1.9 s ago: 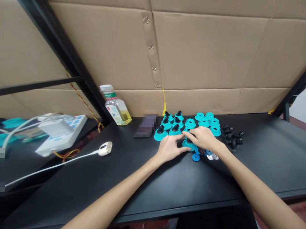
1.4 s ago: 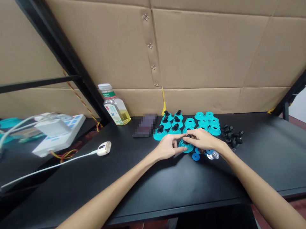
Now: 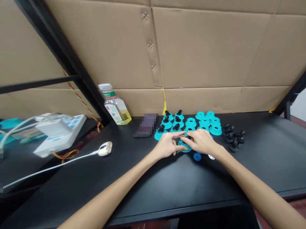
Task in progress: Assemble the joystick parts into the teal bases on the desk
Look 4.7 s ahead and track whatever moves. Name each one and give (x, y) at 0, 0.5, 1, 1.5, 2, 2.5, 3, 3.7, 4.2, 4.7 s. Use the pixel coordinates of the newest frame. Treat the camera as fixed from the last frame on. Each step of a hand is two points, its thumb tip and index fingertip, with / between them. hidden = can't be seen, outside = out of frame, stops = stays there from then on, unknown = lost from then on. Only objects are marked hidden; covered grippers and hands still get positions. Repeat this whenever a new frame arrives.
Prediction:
teal base: (185, 146) (184, 148) (185, 148) (184, 147) (184, 145) (188, 142) (191, 110) (188, 116) stops
black joystick knob: (187, 139) (187, 139) (188, 139) (186, 138) (188, 136) (189, 134) (193, 106) (189, 112) stops
teal base: hidden hidden hidden (190, 131) (190, 131) (190, 131) (190, 131) (190, 131) (190, 131) (187, 143)
left hand: (189, 149)/(187, 134) (187, 152)/(188, 131) (186, 152)/(188, 129) (188, 152)/(187, 132) (187, 148)/(186, 135) (190, 147)/(185, 125) (188, 145)/(188, 136) (188, 144)/(189, 137) (188, 143)/(189, 137) (178, 135)/(181, 133)
right hand: (183, 137)/(189, 142) (182, 140)/(186, 144) (182, 139)/(188, 144) (182, 138)/(188, 140) (184, 135)/(191, 140) (190, 134)/(191, 135) (192, 105)/(193, 105) (187, 117)/(194, 115) (191, 116)/(196, 116) (184, 143)/(190, 140)

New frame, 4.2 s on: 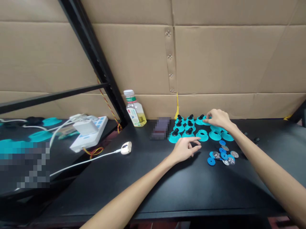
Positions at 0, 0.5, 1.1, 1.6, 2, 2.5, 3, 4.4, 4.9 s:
teal base: (202, 135) (200, 146) stops
silver metal disc: (217, 155) (217, 155) (217, 155) (214, 152) (205, 138) (200, 140) (201, 142) stops
left hand: (202, 146)/(202, 141) (192, 137)/(194, 136) (197, 143)/(198, 138) (202, 150)/(202, 140) (201, 143)/(201, 139) (201, 141)/(201, 142) (198, 141)/(200, 142) (203, 148)/(198, 140) (202, 148)/(198, 139)
right hand: (204, 120)/(208, 120) (199, 146)/(204, 144) (216, 151)/(216, 149) (217, 155)/(219, 150) (207, 138)/(206, 142) (203, 140)/(207, 148) (204, 143)/(204, 144) (209, 140)/(208, 141) (217, 159)/(211, 154)

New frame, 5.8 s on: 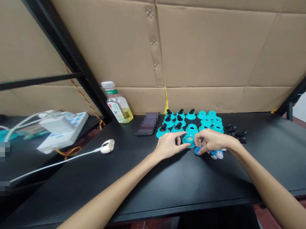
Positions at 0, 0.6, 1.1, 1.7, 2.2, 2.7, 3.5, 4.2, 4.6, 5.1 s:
blue plastic disc: (197, 151) (191, 136) stops
left hand: (190, 144)/(187, 133) (190, 140)/(189, 139) (187, 138)/(190, 138) (188, 138)/(188, 131) (187, 140)/(188, 134) (190, 145)/(192, 140) (190, 142)/(188, 135) (189, 143)/(188, 135) (190, 144)/(189, 138) (191, 145)/(190, 139)
right hand: (199, 155)/(199, 149) (192, 137)/(192, 137) (191, 139)/(192, 138) (191, 137)/(192, 135) (190, 138)/(191, 137) (195, 133)/(195, 133) (193, 137)/(194, 137) (192, 138)/(191, 139) (194, 134)/(191, 133) (193, 137)/(190, 135)

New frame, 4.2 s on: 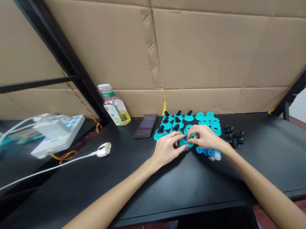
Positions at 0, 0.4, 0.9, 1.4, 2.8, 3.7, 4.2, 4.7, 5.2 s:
black joystick knob: hidden hidden hidden hidden (226, 127) (188, 136) stops
right hand: (189, 139)/(189, 141) (191, 135)/(189, 135) (191, 139)/(188, 137) (189, 139)/(187, 137) (226, 128)/(224, 126) (185, 139)/(186, 138) (189, 139)/(185, 138) stops

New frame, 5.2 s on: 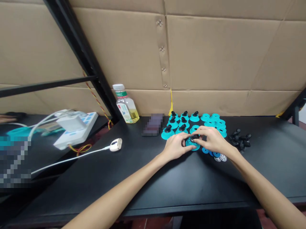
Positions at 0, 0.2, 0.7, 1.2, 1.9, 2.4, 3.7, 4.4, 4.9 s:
left hand: (197, 147)/(194, 138) (197, 147)/(194, 136) (195, 145)/(189, 131) (195, 147)/(189, 130) (197, 149)/(189, 130) (198, 149)/(190, 130) (197, 150)/(191, 130) (197, 149)/(190, 132) (197, 149)/(192, 136)
right hand: (195, 139)/(192, 137) (196, 139)/(193, 137) (191, 139)/(196, 139) (190, 135)/(196, 139) (192, 136)/(190, 136) (195, 136)/(200, 138) (196, 142)/(193, 141) (192, 143)/(194, 143) (191, 132)/(195, 137)

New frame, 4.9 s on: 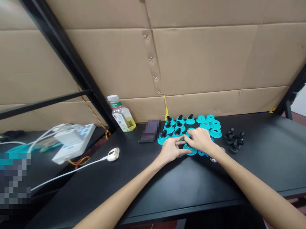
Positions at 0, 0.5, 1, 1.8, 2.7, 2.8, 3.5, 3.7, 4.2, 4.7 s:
right hand: (186, 135)/(191, 140) (189, 141)/(187, 141) (183, 141)/(196, 143) (185, 143)/(190, 144) (187, 141)/(187, 142) (186, 141)/(187, 143) (182, 140)/(197, 147) (188, 141)/(191, 144) (185, 145)/(189, 146) (189, 137)/(195, 143)

